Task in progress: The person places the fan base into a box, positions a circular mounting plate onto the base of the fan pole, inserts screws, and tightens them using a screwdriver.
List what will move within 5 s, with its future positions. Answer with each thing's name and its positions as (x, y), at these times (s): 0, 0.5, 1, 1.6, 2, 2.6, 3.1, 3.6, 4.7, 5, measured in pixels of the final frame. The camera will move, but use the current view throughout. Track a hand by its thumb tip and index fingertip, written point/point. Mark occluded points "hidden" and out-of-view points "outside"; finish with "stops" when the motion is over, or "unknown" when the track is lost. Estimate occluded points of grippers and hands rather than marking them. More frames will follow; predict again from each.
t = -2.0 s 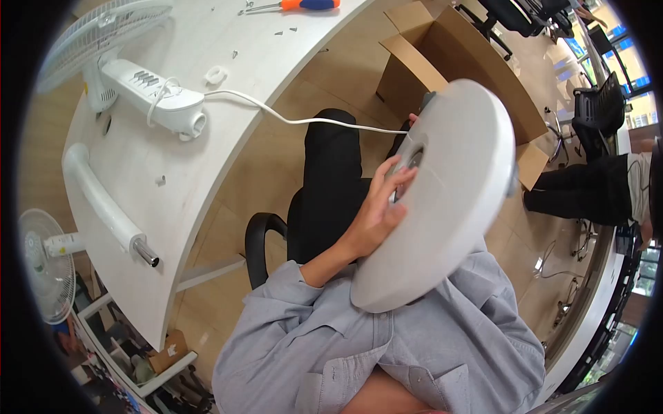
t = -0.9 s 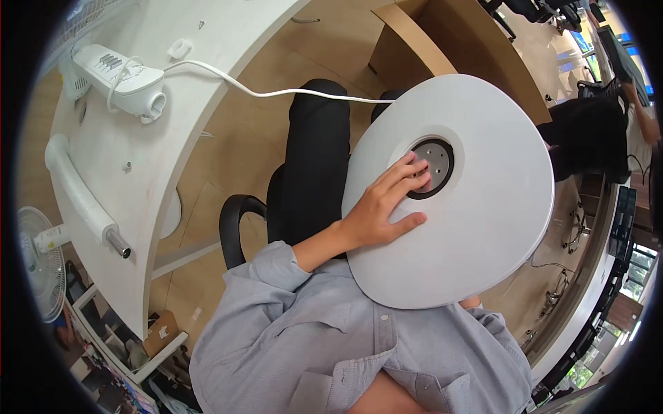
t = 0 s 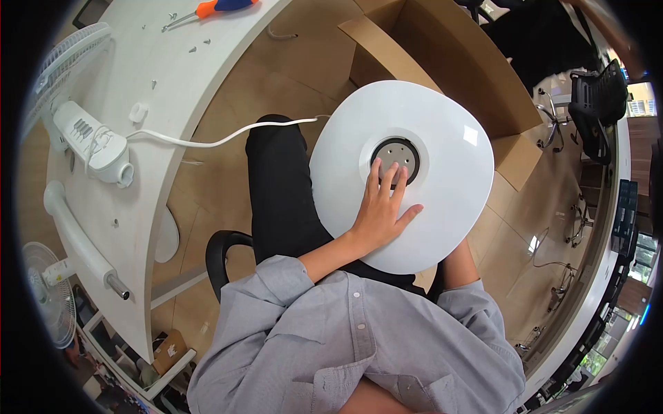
white round fan base: (402, 176) (401, 174) (403, 174) (392, 174) (387, 176) (396, 176) (392, 175) (450, 94) (462, 72) (454, 79)
dark gray star knob: hidden hidden (503, 196) outside outside stops
round metal mounting plate: (395, 162) (402, 163) (403, 165) (410, 165) (401, 165) (378, 180) (303, 145) (369, 52) (406, 31) (403, 37)
left hand: (419, 207)/(404, 170) (407, 186)/(408, 170) (406, 183)/(402, 143) (408, 180)/(405, 141) (404, 182)/(401, 149) (390, 153)/(387, 167) (330, 127)/(318, 145) (406, 35)/(389, 47) (428, 23)/(413, 26) (422, 31)/(408, 33)
right hand: (454, 185)/(440, 181) (464, 193)/(448, 189) (496, 200)/(508, 195) outside outside (466, 168)/(493, 161) (467, 197)/(457, 199) (520, 123)/(504, 125) (520, 100)/(507, 107) (511, 103)/(498, 109)

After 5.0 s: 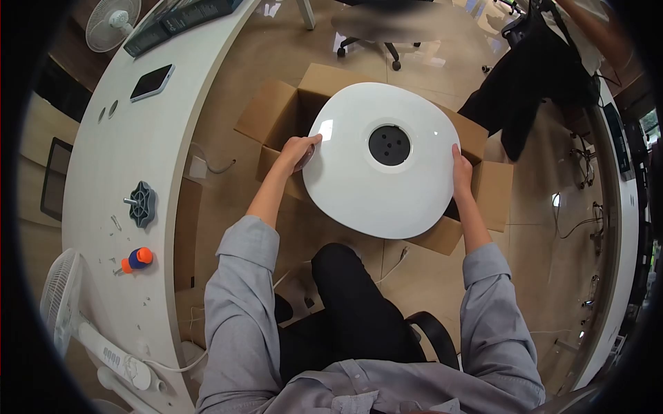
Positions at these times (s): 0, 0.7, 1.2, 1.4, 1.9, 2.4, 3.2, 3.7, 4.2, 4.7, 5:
round metal mounting plate: (305, 157) (296, 186) (273, 327) (269, 380) outside outside outside (270, 404) (276, 389) (284, 398) (311, 377)
white fan pole: (129, 393) (129, 393) (129, 393) (129, 393) (129, 393) (129, 393) (129, 393) (142, 402) hidden hidden (248, 387)
left hand: (321, 133)/(307, 150) (290, 147)/(294, 139) unknown
right hand: (455, 145)/(445, 157) (462, 162)/(472, 157) (311, 327)/(298, 313) (287, 273)/(282, 257) (298, 350)/(280, 346) (257, 304)/(248, 292) outside (266, 406)/(260, 399) (272, 391)/(265, 381) (281, 400)/(266, 389) (333, 367)/(289, 373)

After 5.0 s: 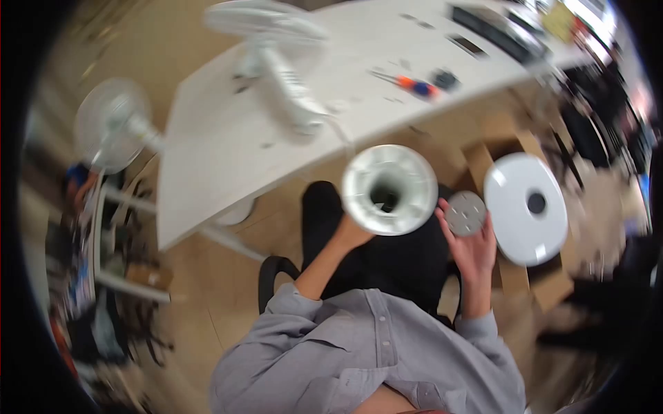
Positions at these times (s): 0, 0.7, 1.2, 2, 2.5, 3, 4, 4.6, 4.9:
round metal mounting plate: (465, 213) (441, 231) (434, 225) (430, 221) (440, 231) (441, 227) (429, 225) stops
white fan pole: (385, 195) (413, 239) (423, 243) (420, 244) (422, 247) (423, 246) (417, 247) (417, 242) (417, 242)
left hand: (382, 220)/(378, 194) (421, 249)/(426, 226) (425, 245)/(433, 225) (423, 245)/(429, 228) (426, 241)/(431, 227) (426, 242)/(431, 227) (422, 242)/(427, 233) (423, 240)/(430, 227) (422, 240)/(429, 225)
right hand: (493, 210)/(463, 196) (423, 248)/(451, 218) (420, 245)/(440, 211) (419, 240)/(442, 212) (433, 241)/(448, 220) (436, 243)/(433, 229) (424, 242)/(438, 213) (431, 233)/(454, 213) (415, 240)/(448, 217)

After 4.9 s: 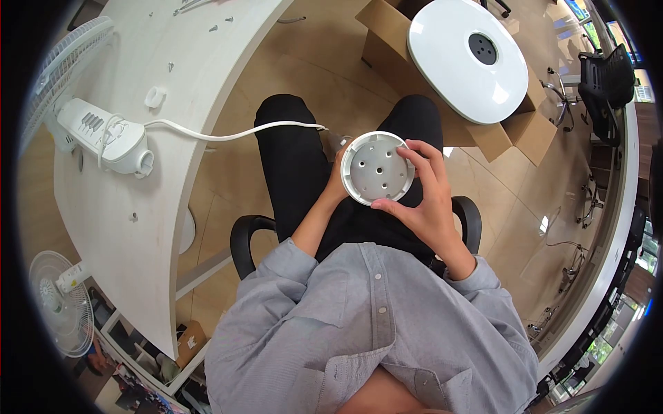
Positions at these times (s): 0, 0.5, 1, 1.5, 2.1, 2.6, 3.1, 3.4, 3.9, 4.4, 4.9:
round metal mounting plate: (379, 170) (383, 172) (382, 172) (373, 166) (326, 178) (313, 173) (315, 177) (322, 175) (342, 168) (350, 163) (346, 163)
white fan pole: (368, 166) (370, 167) (369, 167) (363, 162) (317, 175) (305, 171) (307, 176) (313, 174) (331, 164) (339, 159) (336, 159)
left hand: (375, 166)/(372, 142) (376, 168)/(375, 147) (377, 169)/(374, 145) (370, 171)/(364, 146) (324, 184)/(318, 162) (312, 176)/(308, 161) (314, 182)/(310, 165) (321, 180)/(315, 162) (341, 171)/(338, 154) (348, 164)/(344, 148) (345, 166)/(341, 148)
right hand: (375, 205)/(403, 151) (393, 202)/(396, 147) (394, 199)/(395, 137) (387, 170)/(383, 145) (334, 177)/(321, 154) (241, 37)/(230, 28) (225, 19)/(224, 14) (227, 19)/(229, 12) (233, 19)/(235, 13) (207, 9)/(205, 3) outside

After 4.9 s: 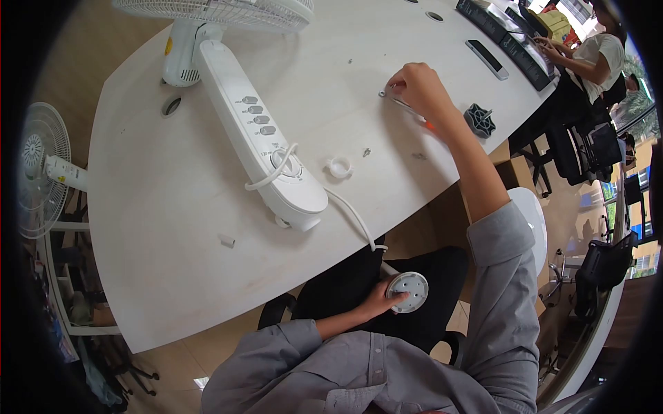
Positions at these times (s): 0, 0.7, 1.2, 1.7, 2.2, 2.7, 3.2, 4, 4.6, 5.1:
round metal mounting plate: (407, 293) (412, 296) (425, 299) stops
white fan pole: (401, 287) (407, 290) (421, 294) stops
bunch of small screws: (394, 88) (450, 297) (443, 309) (437, 309) (436, 303) (437, 294) (435, 290) (436, 289) (440, 302) (435, 303)
left hand: (408, 296)/(406, 279) (413, 298)/(413, 286) (427, 301)/(427, 291) stops
right hand: (396, 86)/(393, 84) (456, 296)/(451, 297) (449, 310)/(441, 309) (445, 307)/(436, 303) (443, 305)/(440, 300) (439, 295)/(438, 292) (439, 293)/(439, 289) (438, 296)/(440, 288) (456, 307)/(451, 299) (438, 307)/(432, 304)

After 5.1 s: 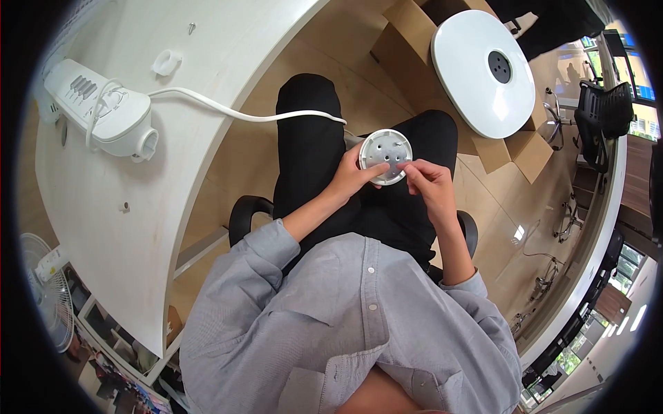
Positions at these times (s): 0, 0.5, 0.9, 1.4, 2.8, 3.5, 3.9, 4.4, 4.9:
round metal mounting plate: (386, 157) (382, 156) (374, 155) (351, 153) (279, 194) (289, 180) stops
white fan pole: (377, 153) (372, 153) (363, 153) (340, 149) (271, 191) (282, 178) (284, 188) stops
bunch of small screws: (401, 165) (382, 162) (359, 161) hidden hidden hidden hidden hidden hidden
small metal screw: (192, 28) (192, 28) (192, 28) (192, 28) (192, 28) (192, 28) (192, 29) (303, 194) (303, 192)
left hand: (389, 166)/(386, 148) (382, 168)/(380, 144) (372, 173)/(370, 142) (348, 176)/(343, 144) (266, 210)/(271, 188) (274, 197)/(278, 178) (268, 199)/(279, 178) (278, 202)/(277, 177) (292, 203)/(281, 176)
right hand: (406, 168)/(398, 166) (388, 167)/(385, 158) (363, 164)/(364, 156) (337, 174)/(331, 168) (268, 220)/(265, 213) (225, 122)/(219, 114) (188, 28)/(192, 17) (310, 199)/(306, 193) (309, 196)/(310, 191)

